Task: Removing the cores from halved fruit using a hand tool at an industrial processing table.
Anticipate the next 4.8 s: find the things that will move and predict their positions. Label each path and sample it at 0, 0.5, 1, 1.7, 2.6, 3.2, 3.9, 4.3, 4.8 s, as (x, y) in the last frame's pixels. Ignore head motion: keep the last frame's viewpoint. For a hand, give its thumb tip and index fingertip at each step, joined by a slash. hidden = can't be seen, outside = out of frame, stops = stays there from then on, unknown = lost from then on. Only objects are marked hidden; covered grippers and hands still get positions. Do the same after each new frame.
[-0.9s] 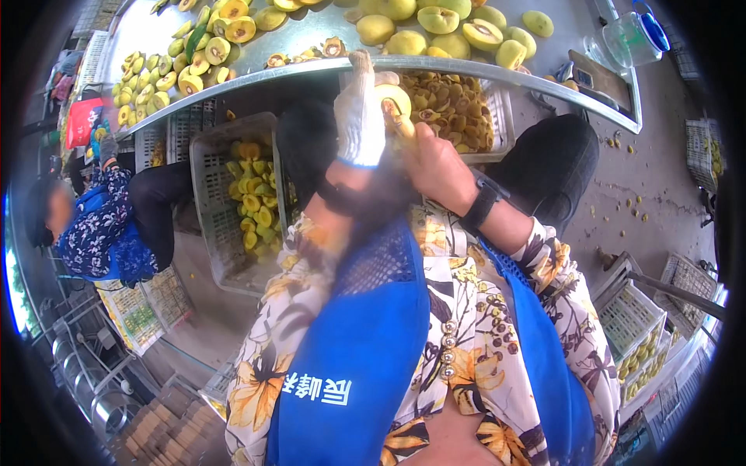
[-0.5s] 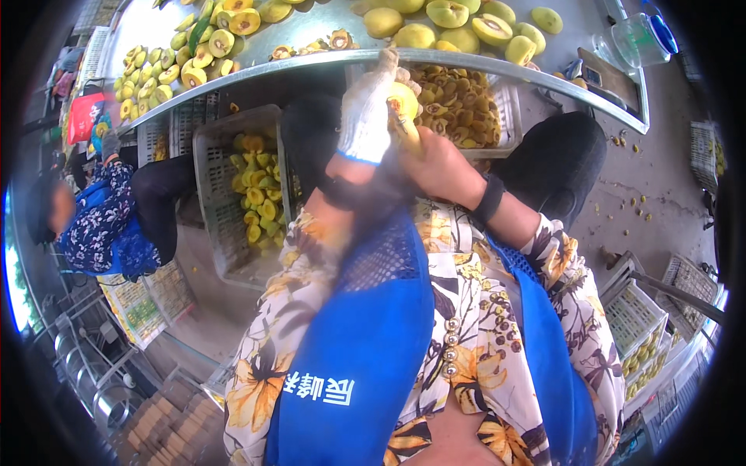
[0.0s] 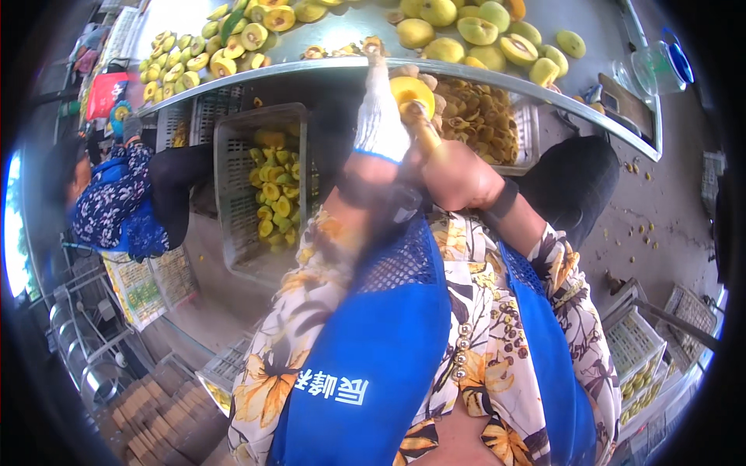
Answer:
wooden-handled coring tool: (424, 130) (447, 135) (460, 136) (441, 90) (448, 97) (445, 112) (440, 132) (436, 113) (454, 133)
yellow-green peach half: (415, 33) (415, 33) (418, 47) (421, 65) (436, 73) (445, 83) (445, 100) (297, 93) hidden
yellow-green peach half: (443, 51) (443, 51) (443, 51) (443, 51) (443, 51) (443, 51) (443, 51) (443, 51) (429, 36)
left hand: (364, 56)/(404, 71) (274, 84)/(269, 87) (414, 33)/(409, 28) (390, 32)/(420, 44) (417, 46)/(438, 54) (431, 52)/(446, 56) (440, 56)/(453, 75) (282, 71)/(304, 74) (460, 52)/(446, 39)
right hand: (428, 177)/(418, 163) (445, 155)/(452, 151) (452, 156)/(459, 143) (437, 117)/(452, 109) (443, 125)/(458, 116) (445, 135)/(456, 128) (428, 162)/(426, 157) (428, 158)/(423, 151) (446, 152)/(459, 144)

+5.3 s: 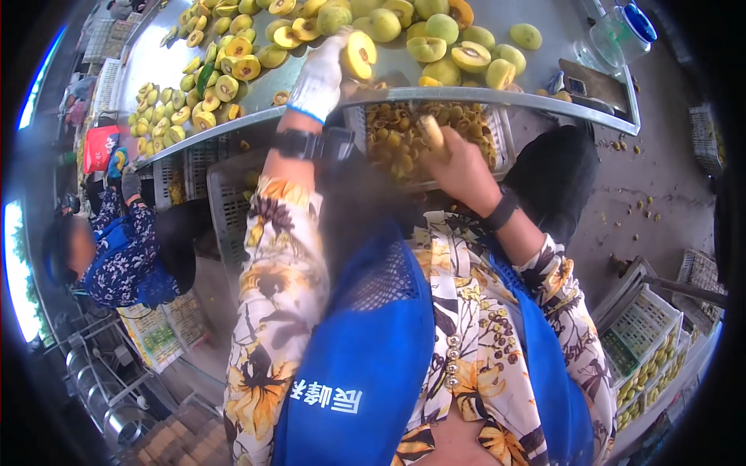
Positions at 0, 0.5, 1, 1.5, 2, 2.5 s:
wooden-handled coring tool: (431, 132) (413, 127) (408, 145) (401, 155) (406, 152) (472, 122)
yellow-green peach half: (359, 54) (391, 106) (396, 114) (403, 127) hidden hidden
left hand: (345, 30)/(366, 39) (351, 57)/(402, 79) (378, 76)/(396, 79) (389, 84)/(409, 101) (321, 59)/(311, 56) (427, 56)/(411, 38)
right hand: (419, 154)/(432, 139) (414, 152)/(424, 138) (394, 171)/(400, 159) (401, 189)/(393, 185) (416, 169)/(417, 161) (447, 132)/(450, 124)

